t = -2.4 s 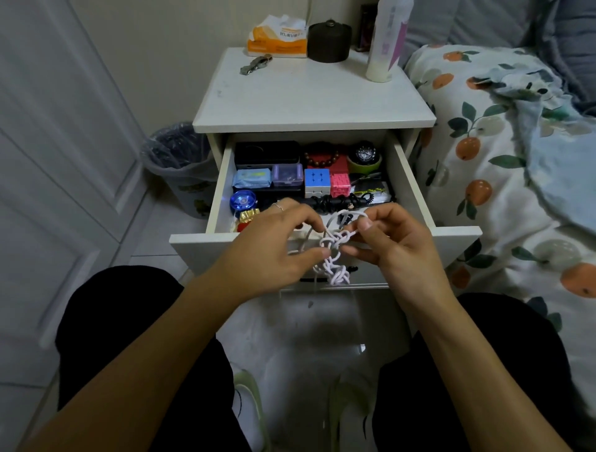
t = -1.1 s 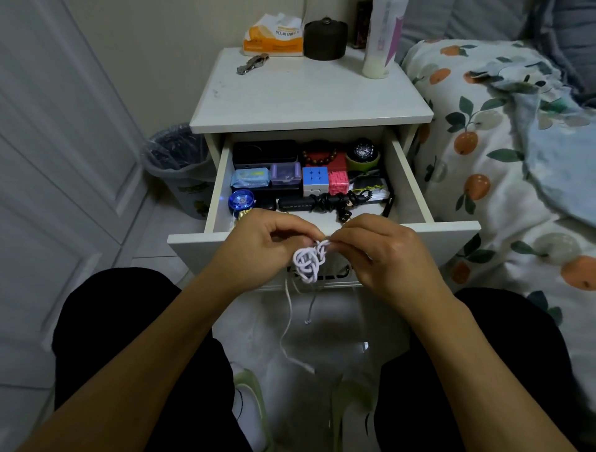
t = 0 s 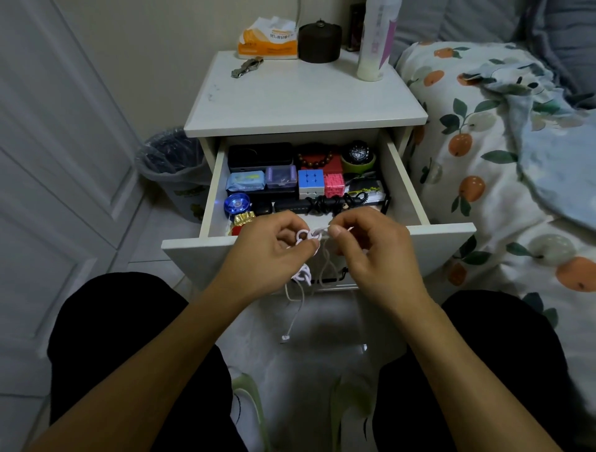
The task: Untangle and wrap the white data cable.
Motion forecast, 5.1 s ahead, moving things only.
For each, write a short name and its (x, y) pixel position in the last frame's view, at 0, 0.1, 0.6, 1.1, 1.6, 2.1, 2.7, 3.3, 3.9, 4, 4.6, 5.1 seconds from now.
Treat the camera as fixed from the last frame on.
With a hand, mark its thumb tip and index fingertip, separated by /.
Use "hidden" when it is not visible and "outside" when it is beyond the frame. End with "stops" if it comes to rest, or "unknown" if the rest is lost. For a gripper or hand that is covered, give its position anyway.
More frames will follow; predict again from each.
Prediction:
white data cable: (304, 266) (302, 270) (303, 258) (294, 264) (299, 271) (305, 260) (297, 254) (302, 260) (306, 263) (309, 264) (298, 254) (294, 264)
left hand: (317, 239)/(312, 239) (316, 247)/(312, 248) (313, 244)/(321, 238) (302, 241)/(312, 236) (307, 245)/(305, 255) (312, 237)/(303, 257) (289, 232)/(287, 242) (291, 230)/(278, 247) (295, 230)/(285, 246) (306, 235)/(294, 249) (280, 221)/(284, 224) (299, 239)/(314, 240)
right hand: (332, 228)/(330, 228) (325, 239)/(322, 230) (325, 240)/(329, 256) (335, 237)/(334, 252) (352, 218)/(351, 241) (343, 226)/(341, 230) (341, 232)/(339, 234) (354, 229)/(355, 237) (366, 234)/(363, 250) (347, 251)/(340, 258) (376, 231)/(374, 250) (323, 255)/(317, 236)

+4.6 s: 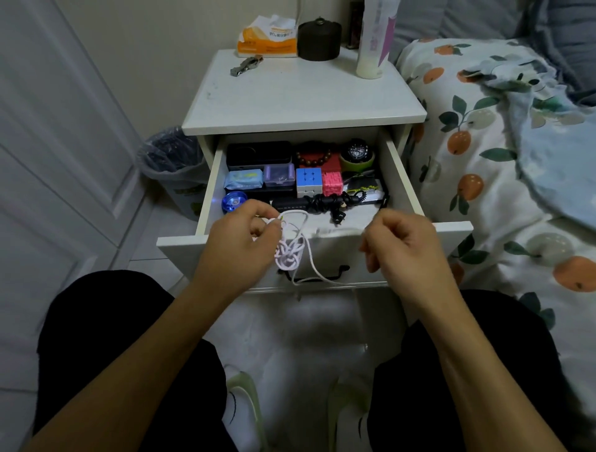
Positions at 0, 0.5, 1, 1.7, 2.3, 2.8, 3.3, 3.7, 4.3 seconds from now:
white data cable: (291, 252) (287, 262) (268, 236) (270, 224) (289, 216) (288, 229) (296, 235) (300, 241) (288, 237)
left hand: (273, 218)/(278, 222) (291, 236)/(306, 237) (273, 231)/(286, 225) (276, 228)/(279, 214) (292, 216)/(300, 202) (291, 202)/(299, 208) (293, 210)/(299, 209) (294, 217)/(300, 216) (292, 215)/(302, 214)
right hand: (368, 229)/(368, 248) (316, 252)/(310, 233) (340, 261)/(323, 249) (311, 221)/(306, 227) (312, 201)/(304, 197) (311, 206)/(303, 203) (293, 219)/(308, 222) (311, 228)/(311, 230) (305, 223)/(302, 223)

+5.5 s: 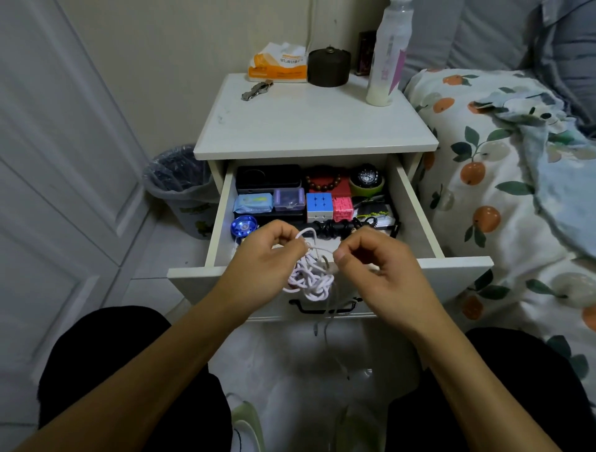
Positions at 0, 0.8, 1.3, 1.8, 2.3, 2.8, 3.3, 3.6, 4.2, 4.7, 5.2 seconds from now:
white data cable: (310, 273) (320, 274) (324, 286) (322, 293) (320, 291) (312, 286) (307, 282) (304, 283) (294, 268) (286, 267) (270, 279)
left hand: (302, 242)/(307, 249) (312, 239)/(313, 242) (319, 249)/(319, 252) (320, 251)/(319, 255) (323, 249)/(319, 252) (317, 254)/(322, 257) (321, 255)/(328, 250) (314, 252)/(319, 249) (303, 245)/(305, 237) (308, 276)/(308, 259) (284, 258)/(278, 252)
right hand: (336, 252)/(338, 263) (349, 238)/(342, 254) (338, 252)/(342, 261) (343, 253)/(345, 268) (335, 260)/(338, 270) (343, 259)/(339, 263) (348, 257)/(336, 260) (341, 267)/(334, 264) (362, 270)/(357, 287) (336, 269)/(331, 280) (348, 273)/(345, 284)

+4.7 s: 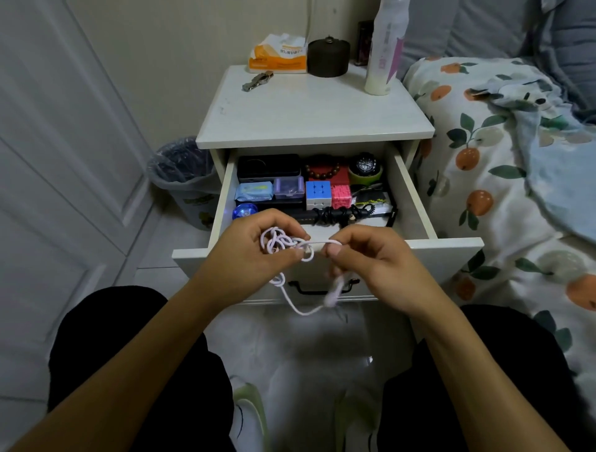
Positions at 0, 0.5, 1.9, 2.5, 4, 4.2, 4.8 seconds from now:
white data cable: (283, 245) (268, 257) (305, 266) (300, 265) (296, 273) (285, 277) (291, 282)
left hand: (304, 254)/(303, 237) (281, 237)/(276, 231) (294, 243)/(304, 240) (291, 239)/(300, 245) (304, 234)/(296, 249) (285, 253)/(286, 239) (306, 254)/(299, 261)
right hand: (330, 247)/(325, 257) (342, 251)/(338, 262) (316, 246)/(316, 253) (318, 258)/(324, 260) (334, 245)/(346, 270) (402, 196)/(387, 211) (331, 282)/(365, 296)

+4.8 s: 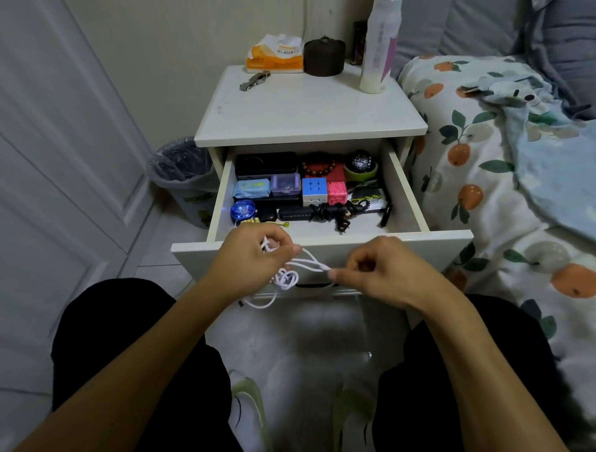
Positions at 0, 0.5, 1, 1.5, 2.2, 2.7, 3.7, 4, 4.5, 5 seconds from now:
white data cable: (286, 273) (282, 266) (273, 258) (283, 273) (294, 267) (283, 262) (281, 274) (282, 274) (287, 278) (298, 275)
left hand: (300, 246)/(293, 253) (293, 230)/(290, 240) (279, 221)/(281, 231) (305, 245)/(307, 243) (300, 230)/(308, 240) (279, 223)/(286, 240) (297, 260)/(310, 235) (295, 258)/(289, 234) (284, 245)/(297, 247) (292, 252)/(298, 247)
right hand: (324, 272)/(357, 286) (396, 198)/(387, 216) (333, 269)/(339, 269) (392, 190)/(372, 212) (309, 245)/(299, 246) (399, 198)/(404, 219) (302, 268)/(302, 268) (304, 256)/(303, 261) (317, 234)/(309, 232) (314, 235)/(321, 225)

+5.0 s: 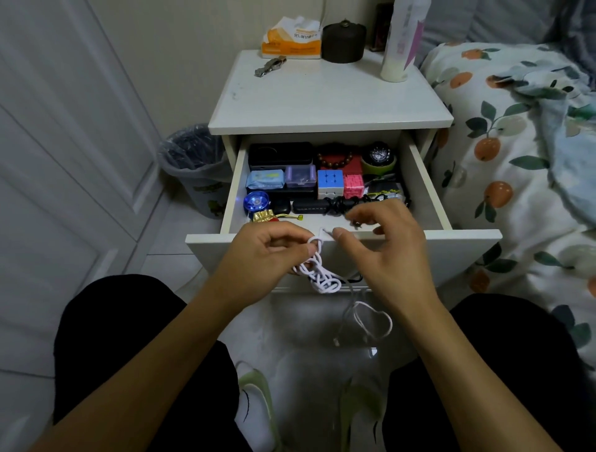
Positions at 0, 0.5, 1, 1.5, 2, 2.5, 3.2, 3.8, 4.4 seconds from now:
white data cable: (319, 271) (327, 272) (318, 248) (325, 262) (329, 278) (325, 278) (319, 280) (317, 276) (320, 271)
left hand: (313, 248)/(320, 242) (321, 247)/(328, 240) (310, 234)/(313, 239) (317, 236)/(318, 243) (325, 243)/(324, 251) (316, 238)/(314, 249) (312, 240)/(314, 250) (309, 234)/(311, 244) (315, 234)/(310, 240)
right hand: (336, 230)/(344, 220) (328, 251)/(328, 258) (328, 244)/(333, 250) (338, 247)/(340, 248) (333, 248)/(332, 246) (337, 239)/(337, 246) (343, 247)/(349, 215) (353, 229)/(351, 233) (342, 239)/(361, 267)

